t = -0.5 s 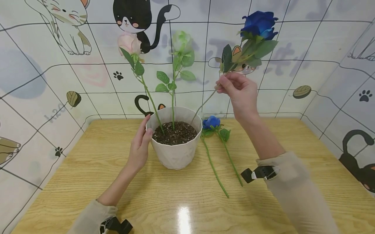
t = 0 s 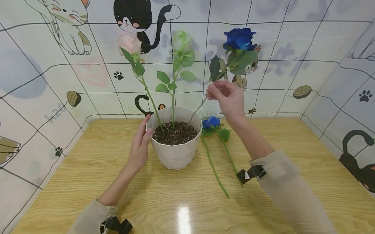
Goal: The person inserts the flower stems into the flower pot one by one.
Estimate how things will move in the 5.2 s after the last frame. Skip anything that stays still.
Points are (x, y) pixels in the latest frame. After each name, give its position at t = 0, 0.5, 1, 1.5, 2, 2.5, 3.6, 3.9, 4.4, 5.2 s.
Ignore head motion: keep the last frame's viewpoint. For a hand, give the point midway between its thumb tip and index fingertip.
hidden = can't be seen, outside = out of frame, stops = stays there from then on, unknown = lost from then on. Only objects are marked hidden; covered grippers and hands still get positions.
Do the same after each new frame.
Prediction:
dark blue rose with brownish stem: (214, 83) (208, 90) (203, 91) (204, 92) (203, 95) stops
right hand: (211, 88) (205, 94) (200, 97) (199, 100) (199, 103) (199, 104) (198, 104) (198, 105) (199, 104) (207, 103)

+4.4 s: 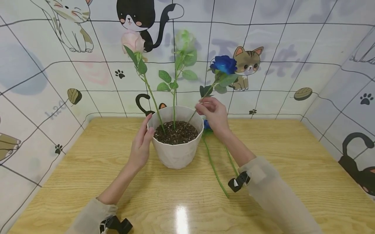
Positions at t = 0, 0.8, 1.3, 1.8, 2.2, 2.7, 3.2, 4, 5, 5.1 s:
bright blue rose with green stem: (226, 148) (226, 148) (226, 148) (226, 148) (226, 148) (226, 148) (226, 148) (226, 148) (228, 142) (230, 140)
right hand: (200, 103) (208, 104) (218, 106) (228, 110) (233, 115) (235, 123) (232, 133) (228, 142) (229, 141) (231, 139)

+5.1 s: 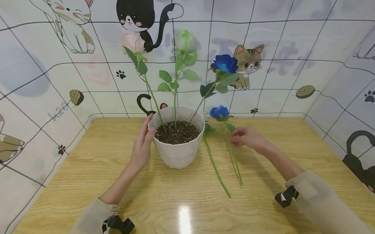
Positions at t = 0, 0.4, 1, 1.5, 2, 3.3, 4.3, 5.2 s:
bright blue rose with green stem: (231, 140) (237, 129) (253, 112) (267, 95) (269, 87) (225, 93) (210, 105) (207, 111)
right hand: (232, 138) (239, 130) (253, 114) (266, 99) (267, 90) (223, 97) (208, 108) (206, 115)

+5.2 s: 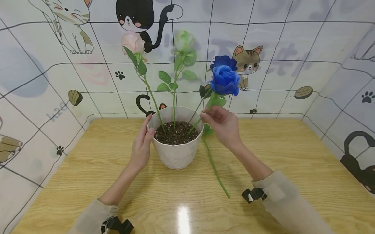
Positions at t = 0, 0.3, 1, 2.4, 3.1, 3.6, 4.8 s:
right hand: (205, 116) (202, 118) (204, 117) (218, 118) (229, 120) (233, 123) (216, 139)

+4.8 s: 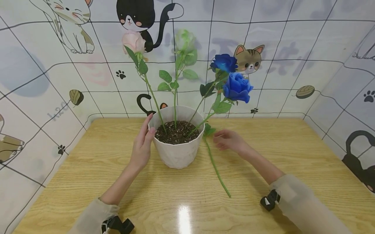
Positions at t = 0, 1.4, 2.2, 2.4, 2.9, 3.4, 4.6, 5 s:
white rose with long green stem: (210, 153) (208, 152) (218, 138) (223, 135) (239, 124) (262, 104) (261, 82) (238, 90)
right hand: (217, 138) (208, 147) (220, 134) (225, 131) (242, 120) (262, 106) (254, 86) (229, 98)

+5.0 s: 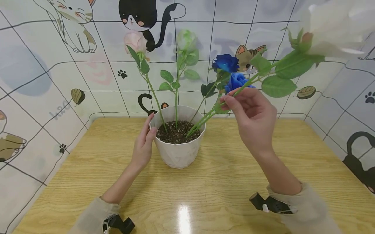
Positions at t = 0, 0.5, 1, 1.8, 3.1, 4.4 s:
white rose with long green stem: (241, 90) (224, 100) (214, 105) (202, 111) (196, 115) (208, 124)
right hand: (231, 98) (215, 112) (208, 113) (196, 119) (188, 124) (200, 129)

